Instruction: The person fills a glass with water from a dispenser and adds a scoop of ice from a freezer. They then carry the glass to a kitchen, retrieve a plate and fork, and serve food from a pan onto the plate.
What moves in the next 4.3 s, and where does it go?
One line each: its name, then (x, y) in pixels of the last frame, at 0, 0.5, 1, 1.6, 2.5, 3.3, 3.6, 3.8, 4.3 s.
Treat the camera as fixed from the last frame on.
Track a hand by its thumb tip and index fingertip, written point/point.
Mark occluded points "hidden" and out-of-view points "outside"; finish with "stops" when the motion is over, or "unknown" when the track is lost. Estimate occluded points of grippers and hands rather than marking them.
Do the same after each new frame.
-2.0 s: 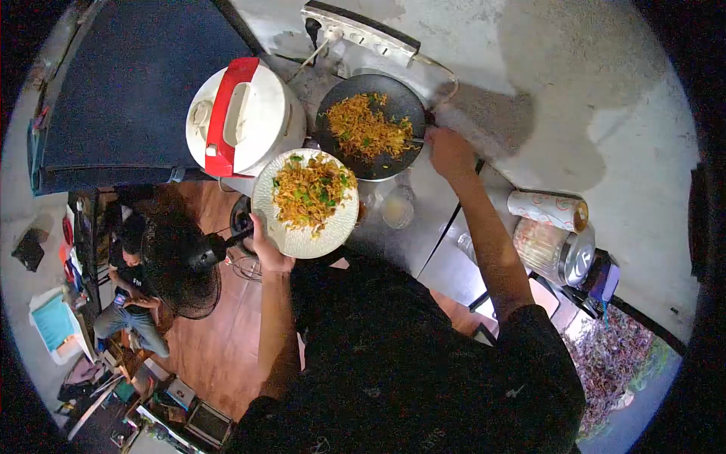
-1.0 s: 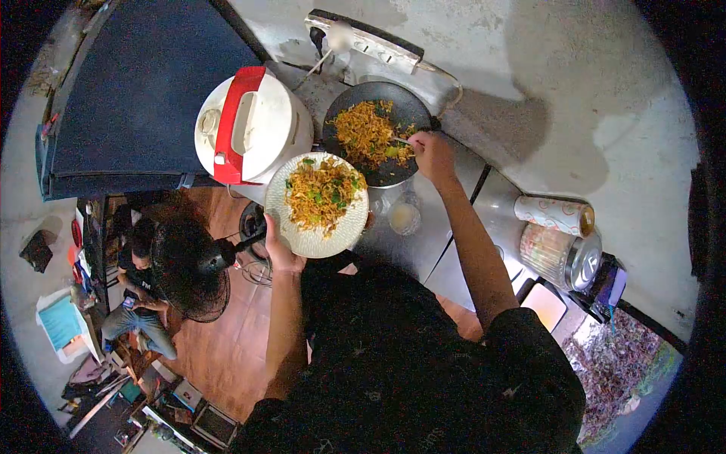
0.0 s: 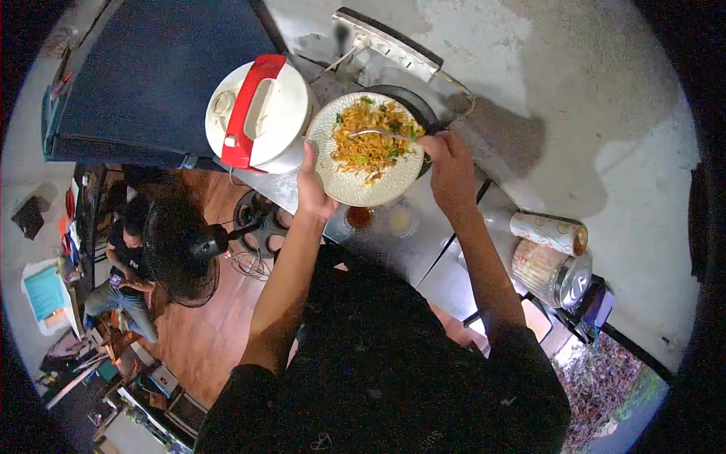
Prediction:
white textured plate: (364, 150) (361, 153) (362, 144) (348, 167) (329, 187) (326, 186) (329, 185) (331, 184) (335, 183)
metal fork: (390, 134) (404, 156) (421, 139) (395, 166) (442, 148) (422, 154) (418, 139) (418, 138) (442, 146)
left hand: (307, 143)/(340, 134) (305, 150)/(333, 139) (306, 151)/(335, 135) (295, 178)/(320, 160) (280, 202)/(301, 182) (277, 201)/(298, 181) unknown
right hand: (432, 151)/(424, 140) (445, 166)/(440, 161) (455, 160)/(452, 154) (419, 181)/(418, 177) (463, 158)/(462, 155) (431, 154)/(429, 155) (428, 140)/(426, 139) (429, 138)/(428, 138) (457, 146)/(458, 147)

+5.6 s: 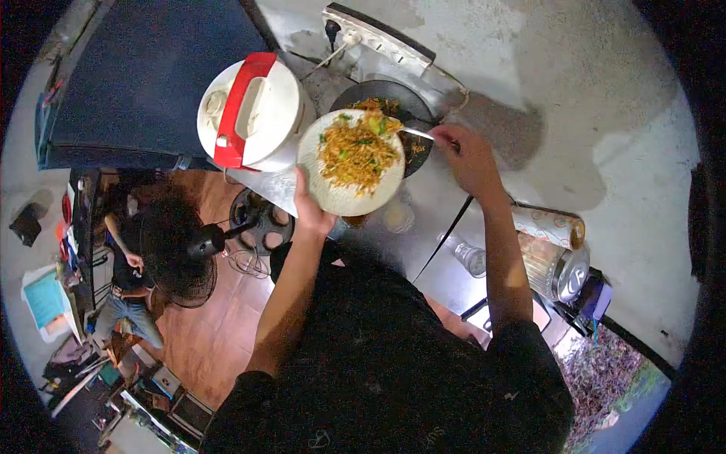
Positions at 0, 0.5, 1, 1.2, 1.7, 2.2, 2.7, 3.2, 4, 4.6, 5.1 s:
white textured plate: (351, 162) (356, 156) (350, 163) (350, 169) (337, 177) (305, 201) (307, 202) (326, 189) (357, 153) hidden hidden
metal fork: (415, 133) (388, 145) (393, 169) (381, 178) (395, 197) (416, 166) (408, 155) (436, 149) (399, 149) (398, 156) (402, 145)
left hand: (296, 168)/(324, 153) (296, 160)/(331, 143) (291, 170)/(326, 150) (291, 176)/(326, 155) (281, 189)/(312, 167) (257, 220)/(279, 195) (258, 218)/(280, 196) (275, 198)/(300, 179) (307, 163)/(335, 145) unknown
right hand: (439, 140)/(435, 135) (439, 166)/(432, 154) (439, 190)/(429, 174) (422, 203)/(414, 187) (428, 206)/(422, 198) (440, 183)/(435, 177) (424, 163)/(421, 158) (460, 151)/(453, 144) (418, 172)/(414, 158) (410, 173)/(402, 160) (423, 165)/(413, 152)

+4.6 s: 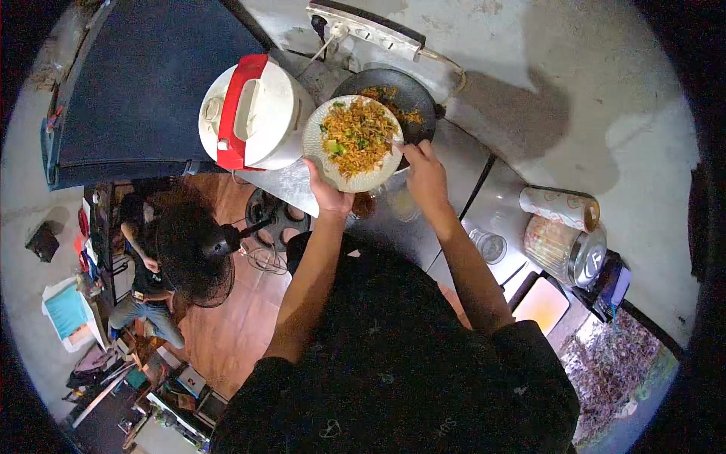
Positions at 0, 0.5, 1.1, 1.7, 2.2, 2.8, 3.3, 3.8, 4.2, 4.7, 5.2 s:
white textured plate: hidden hidden (349, 146) (350, 149) (359, 161) (341, 187) (313, 207) (313, 207) (313, 204) (346, 163) (353, 152)
metal fork: (398, 144) (402, 133) (402, 138) (403, 153) (400, 119) (377, 157) (377, 145) (401, 112) (399, 133) (399, 163) (398, 151)
right hand: (412, 161)/(402, 148) (425, 152)/(414, 139) (422, 159)/(411, 142) (441, 156)/(430, 148) (446, 135)/(429, 122) (423, 172)/(405, 161) (404, 160)/(399, 151) (403, 124)/(403, 115) (413, 158)/(410, 144) (421, 175)/(416, 166) (423, 165)/(412, 153)

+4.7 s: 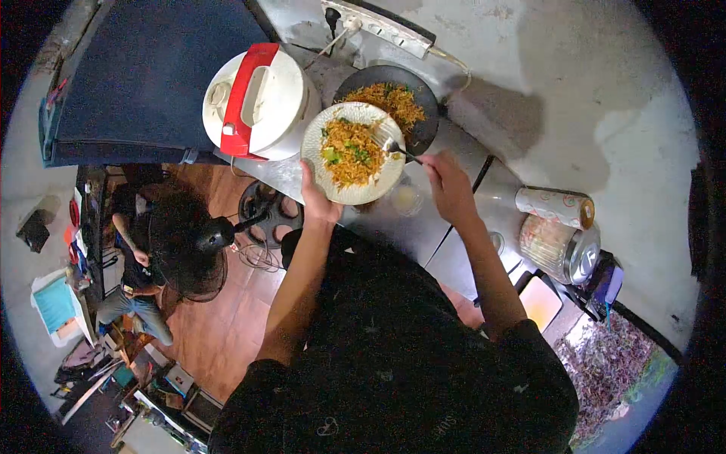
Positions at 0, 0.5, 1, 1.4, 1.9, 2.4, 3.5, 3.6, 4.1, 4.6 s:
white textured plate: (353, 153) (359, 143) (363, 147) (366, 151) (369, 155) (364, 155) (356, 158) (352, 161) (333, 189) (326, 193)
metal fork: (407, 154) (405, 144) (400, 129) (379, 126) (390, 127) (416, 112) (403, 151) (403, 149) (380, 158) (381, 205)
right hand: (428, 167)/(423, 158) (429, 158)/(418, 146) (442, 135)/(429, 129) (416, 129)/(407, 124) (425, 130)/(414, 125) (440, 122)/(434, 117) (443, 166)/(430, 154) (441, 164)/(427, 152) (420, 181)/(410, 169) (427, 212)/(414, 203)

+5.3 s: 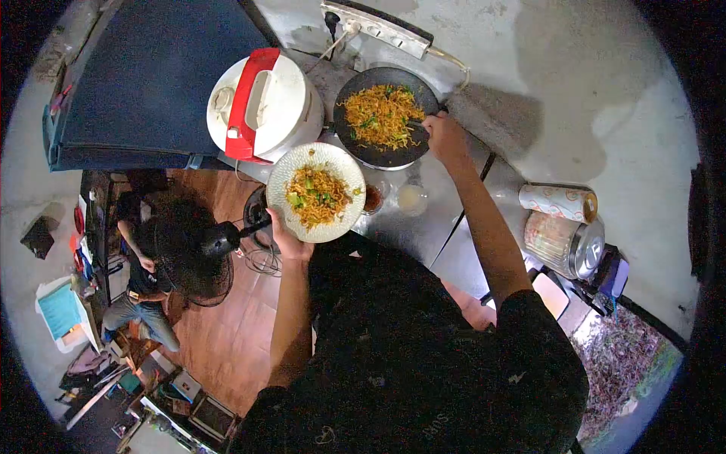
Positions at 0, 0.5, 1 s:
white textured plate: (316, 192) (343, 161) (356, 153)
left hand: (268, 209)/(289, 187) (296, 168)/(321, 155) (307, 160)/(332, 146)

